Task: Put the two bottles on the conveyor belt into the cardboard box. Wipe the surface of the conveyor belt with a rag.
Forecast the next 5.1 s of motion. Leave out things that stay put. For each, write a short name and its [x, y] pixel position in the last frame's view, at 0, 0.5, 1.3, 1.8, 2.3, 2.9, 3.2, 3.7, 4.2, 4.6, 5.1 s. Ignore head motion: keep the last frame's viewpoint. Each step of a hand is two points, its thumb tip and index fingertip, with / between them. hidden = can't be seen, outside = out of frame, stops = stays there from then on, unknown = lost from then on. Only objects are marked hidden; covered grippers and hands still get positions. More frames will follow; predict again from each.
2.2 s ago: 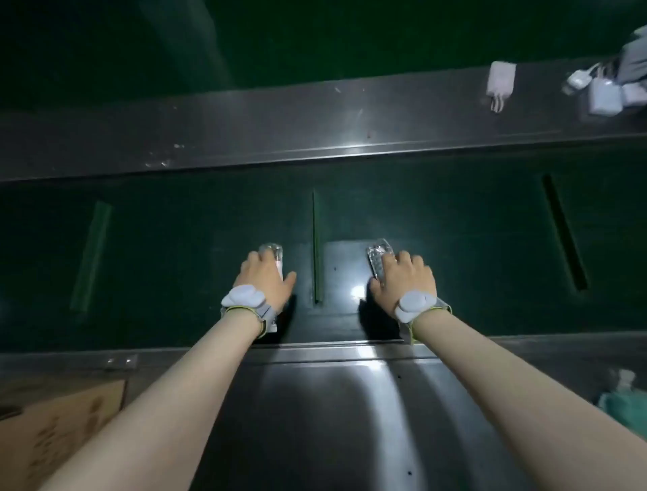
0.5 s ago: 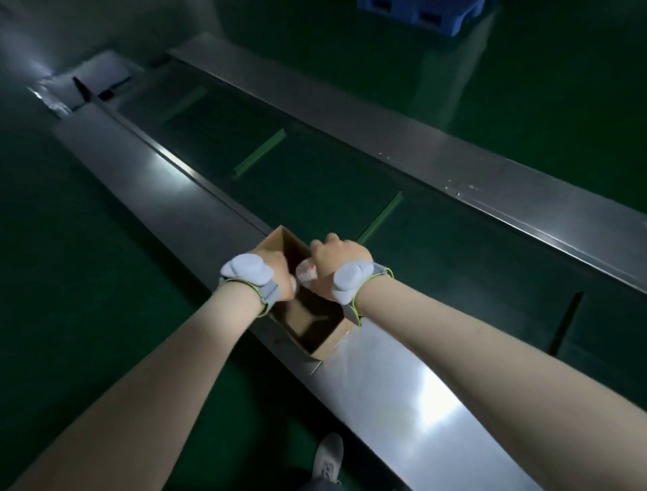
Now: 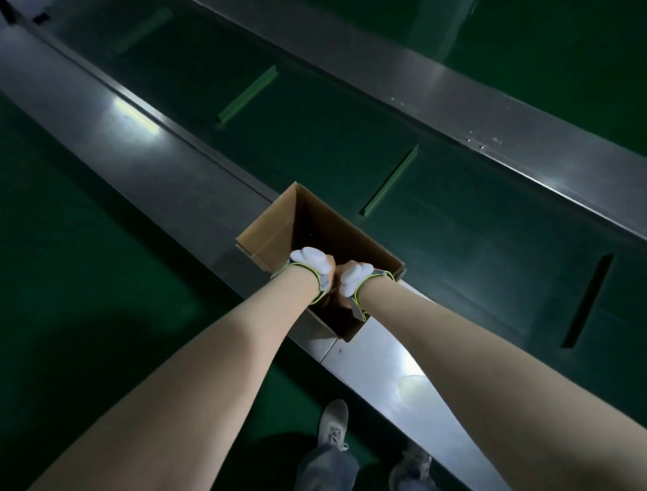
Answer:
clear plastic bottle: [349, 276] [348, 306] hidden hidden hidden hidden hidden hidden hidden hidden hidden
green rag: outside outside outside outside outside outside outside [535, 415] [480, 383] [431, 351] [384, 339]
right hand: [339, 288]/[341, 280] [362, 284]/[362, 272] outside outside outside outside outside [563, 439]/[571, 428] [488, 395]/[505, 386] [428, 345]/[452, 335] [376, 342]/[389, 322]

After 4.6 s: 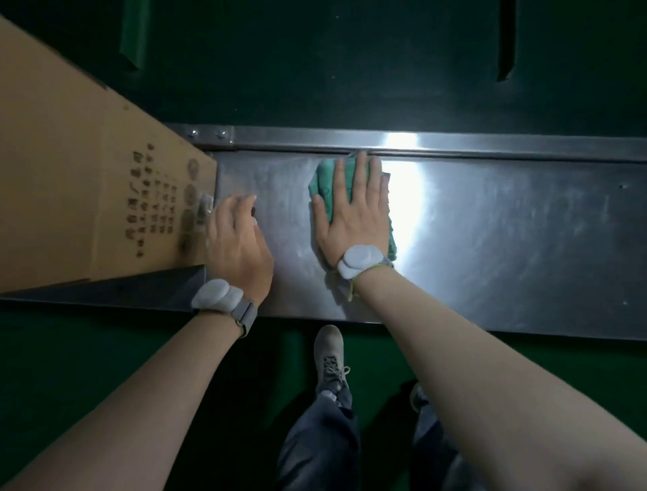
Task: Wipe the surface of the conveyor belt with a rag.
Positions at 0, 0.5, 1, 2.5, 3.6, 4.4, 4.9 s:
green rag: [352, 202] [287, 229] [456, 215] [450, 252] outside outside outside
left hand: [246, 220]/[247, 198] [231, 218]/[226, 196] [231, 237]/[228, 210] [398, 247]/[391, 220] [630, 239]/[610, 211] outside/[644, 202] outside
right hand: [319, 194]/[346, 158] [248, 237]/[257, 198] [437, 206]/[466, 174] [405, 253]/[414, 212] outside outside outside

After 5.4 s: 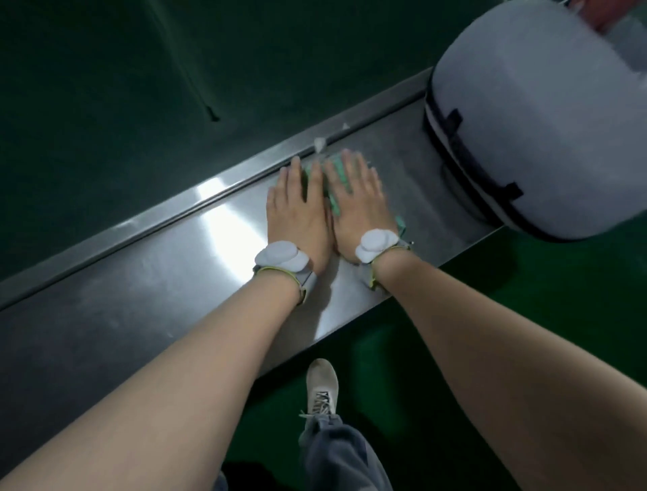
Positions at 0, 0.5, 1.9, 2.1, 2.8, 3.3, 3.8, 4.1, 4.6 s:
green rag: [346, 192] [337, 200] outside outside [117, 385] outside outside outside outside
left hand: [322, 196]/[310, 158] [240, 243]/[216, 219] outside outside outside outside outside outside outside
right hand: [333, 197]/[335, 157] [310, 194]/[334, 161] outside outside [86, 383]/[127, 348] outside outside outside outside

